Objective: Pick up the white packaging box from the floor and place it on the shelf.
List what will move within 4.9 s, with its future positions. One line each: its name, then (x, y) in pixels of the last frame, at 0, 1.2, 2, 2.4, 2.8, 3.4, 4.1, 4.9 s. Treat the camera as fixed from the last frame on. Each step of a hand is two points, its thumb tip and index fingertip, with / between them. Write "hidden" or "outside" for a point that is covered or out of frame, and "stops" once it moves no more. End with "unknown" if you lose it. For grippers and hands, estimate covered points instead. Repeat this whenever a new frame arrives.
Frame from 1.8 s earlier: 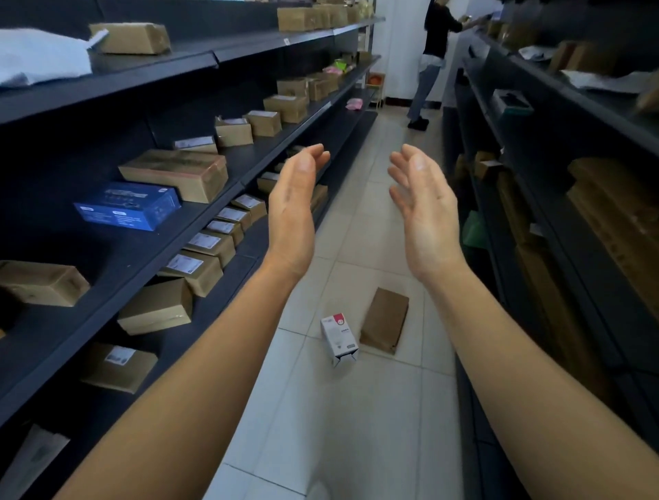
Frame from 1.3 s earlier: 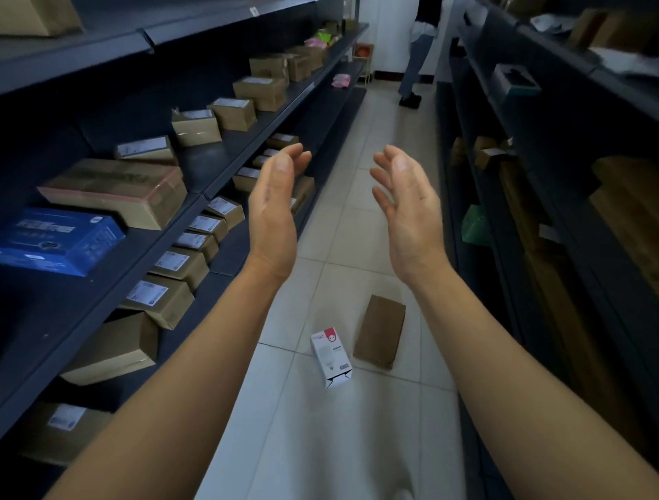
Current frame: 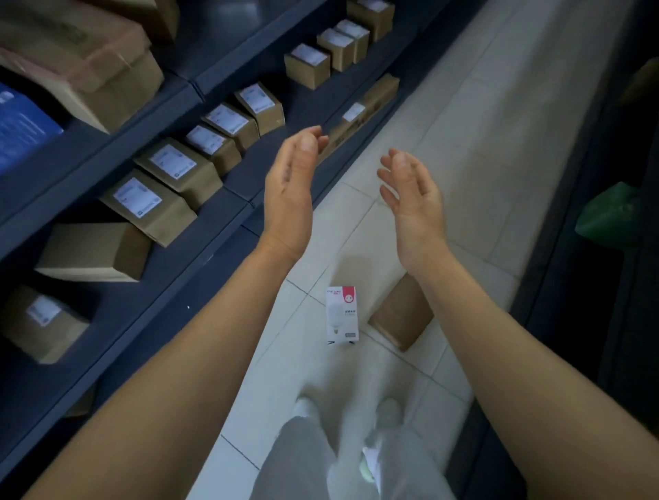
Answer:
white and pink light bulb box: (342, 314) (342, 312) (347, 252) (376, 142) outside outside outside outside
left hand: (308, 136)/(326, 129) (332, 306)/(323, 308) (338, 253)/(339, 253) (361, 138)/(356, 144) outside outside outside outside
right hand: (392, 155)/(385, 147) (350, 304)/(356, 311) (361, 248)/(356, 253) (401, 137)/(389, 146) outside outside outside outside

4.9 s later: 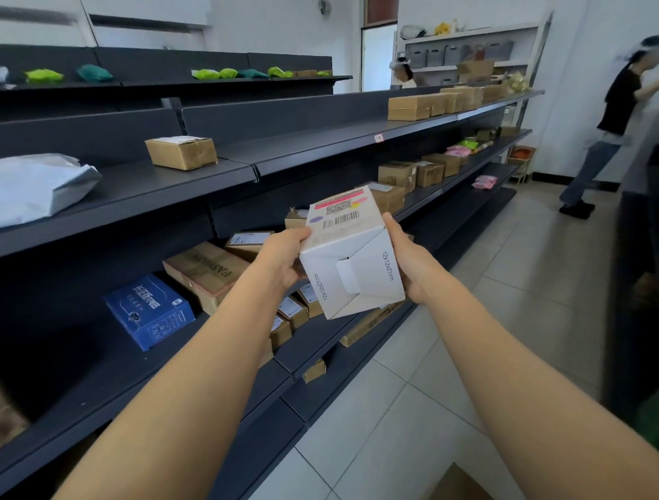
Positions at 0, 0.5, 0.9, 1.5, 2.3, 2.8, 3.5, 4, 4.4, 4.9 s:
white and pink light bulb box: (350, 250) (349, 275) (353, 275) (350, 229) (339, 145) (346, 133) (380, 107) (418, 102) (415, 89) (385, 69)
left hand: (310, 234)/(316, 234) (337, 226)/(329, 252) (333, 224)/(347, 260) (313, 236)/(328, 236) (292, 170)/(302, 161) (303, 156)/(308, 147) (349, 129)/(349, 113) (389, 118)/(388, 106) (389, 103)/(388, 92) (376, 85)/(374, 76)
right hand: (380, 210)/(367, 250) (370, 244)/(367, 262) (372, 245)/(375, 252) (374, 231)/(374, 209) (375, 176)/(365, 162) (373, 167)/(369, 151) (409, 133)/(409, 123) (437, 123)/(438, 116) (434, 107)/(435, 102) (409, 82)/(403, 79)

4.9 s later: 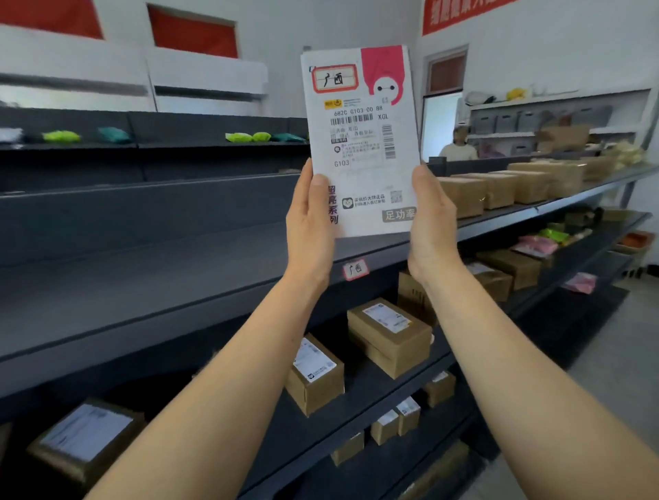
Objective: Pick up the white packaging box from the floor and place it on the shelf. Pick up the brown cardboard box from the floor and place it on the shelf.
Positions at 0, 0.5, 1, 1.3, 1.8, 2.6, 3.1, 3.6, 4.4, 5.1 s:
white and pink light bulb box: (362, 141) (333, 153) (311, 221) (308, 221) (303, 223) stops
left hand: (321, 178)/(325, 156) (304, 178)/(317, 152) (294, 182)/(289, 189) (291, 178)/(273, 182) (326, 173)/(318, 150) (392, 482)/(507, 402) unknown
right hand: (414, 171)/(404, 163) (380, 172)/(366, 157) (351, 189)/(335, 186) (352, 184)/(341, 177) (384, 171)/(384, 154) unknown

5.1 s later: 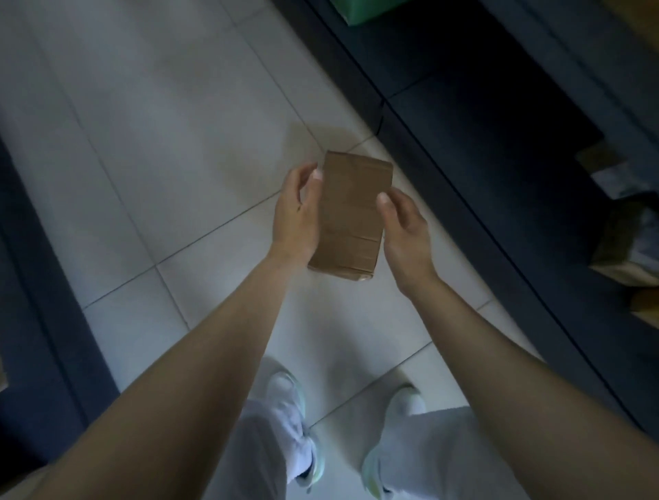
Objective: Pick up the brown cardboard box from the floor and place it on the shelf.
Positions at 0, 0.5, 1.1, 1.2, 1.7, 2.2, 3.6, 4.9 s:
brown cardboard box: (350, 215) (351, 219) (349, 201) (350, 178) hidden hidden hidden hidden
left hand: (314, 174)/(319, 171) (333, 212)/(317, 210) (325, 191)/(301, 205) (322, 167)/(292, 185) unknown
right hand: (379, 195)/(387, 188) (372, 218)/(395, 221) (375, 206)/(386, 224) (382, 182)/(394, 205) unknown

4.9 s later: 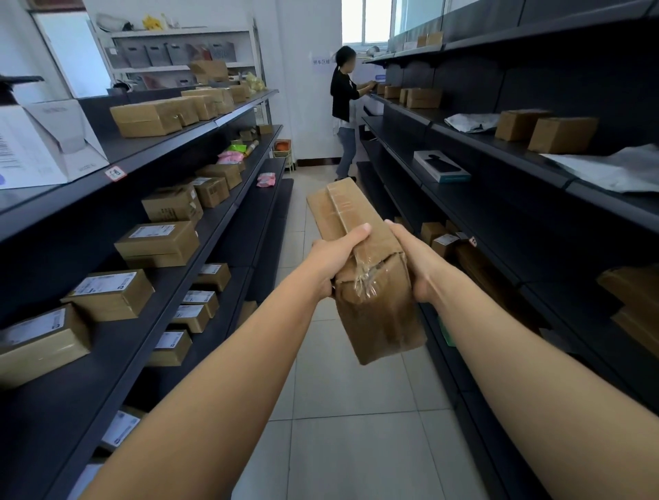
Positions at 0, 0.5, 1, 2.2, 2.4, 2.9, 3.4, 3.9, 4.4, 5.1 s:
brown cardboard box: (366, 271) (371, 279) (364, 289) (349, 252) (346, 239) (329, 206) (298, 193) (334, 166) (358, 151) (376, 156)
left hand: (372, 228)/(350, 245) (365, 226)/(341, 241) (323, 223)/(328, 247) (309, 234)/(297, 239) (306, 231)/(291, 230) (284, 219)/(271, 210) (247, 209)/(243, 200) (285, 186)/(287, 182) (319, 169)/(324, 167) (344, 165)/(350, 164)
right hand: (379, 222)/(365, 246) (380, 229)/(385, 280) (383, 275)/(389, 289) (378, 246)/(388, 235) (375, 250)/(384, 233) (366, 226)/(370, 206) (333, 214)/(347, 193) (370, 188)/(379, 177) (391, 168)/(398, 163) (395, 171)/(407, 169)

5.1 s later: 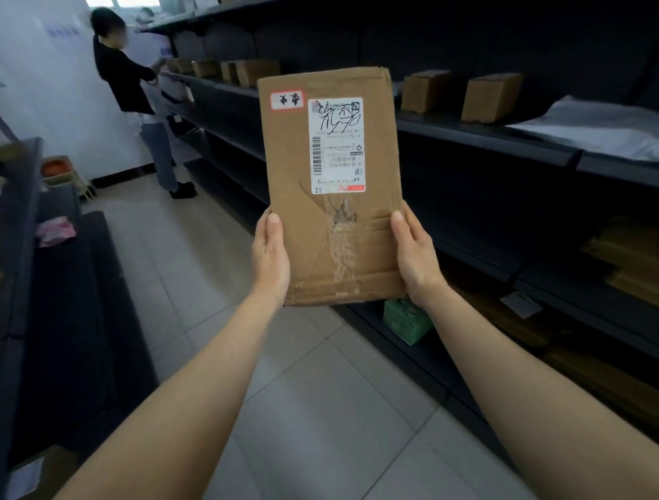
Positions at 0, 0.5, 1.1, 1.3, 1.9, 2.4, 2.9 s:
brown cardboard box: (333, 188) (354, 184) (339, 206) (352, 212) (408, 207) (439, 200) (448, 206)
left hand: (273, 219)/(273, 210) (302, 199)/(303, 195) (298, 206)/(304, 207) (314, 209)/(320, 211) (373, 196)/(376, 202) (409, 182)/(413, 191) (430, 180)/(428, 193)
right hand: (393, 211)/(395, 197) (398, 198)/(402, 191) (367, 218)/(376, 215) (380, 222)/(389, 218) (435, 211)/(445, 217) (468, 202)/(471, 209) (479, 201)/(485, 208)

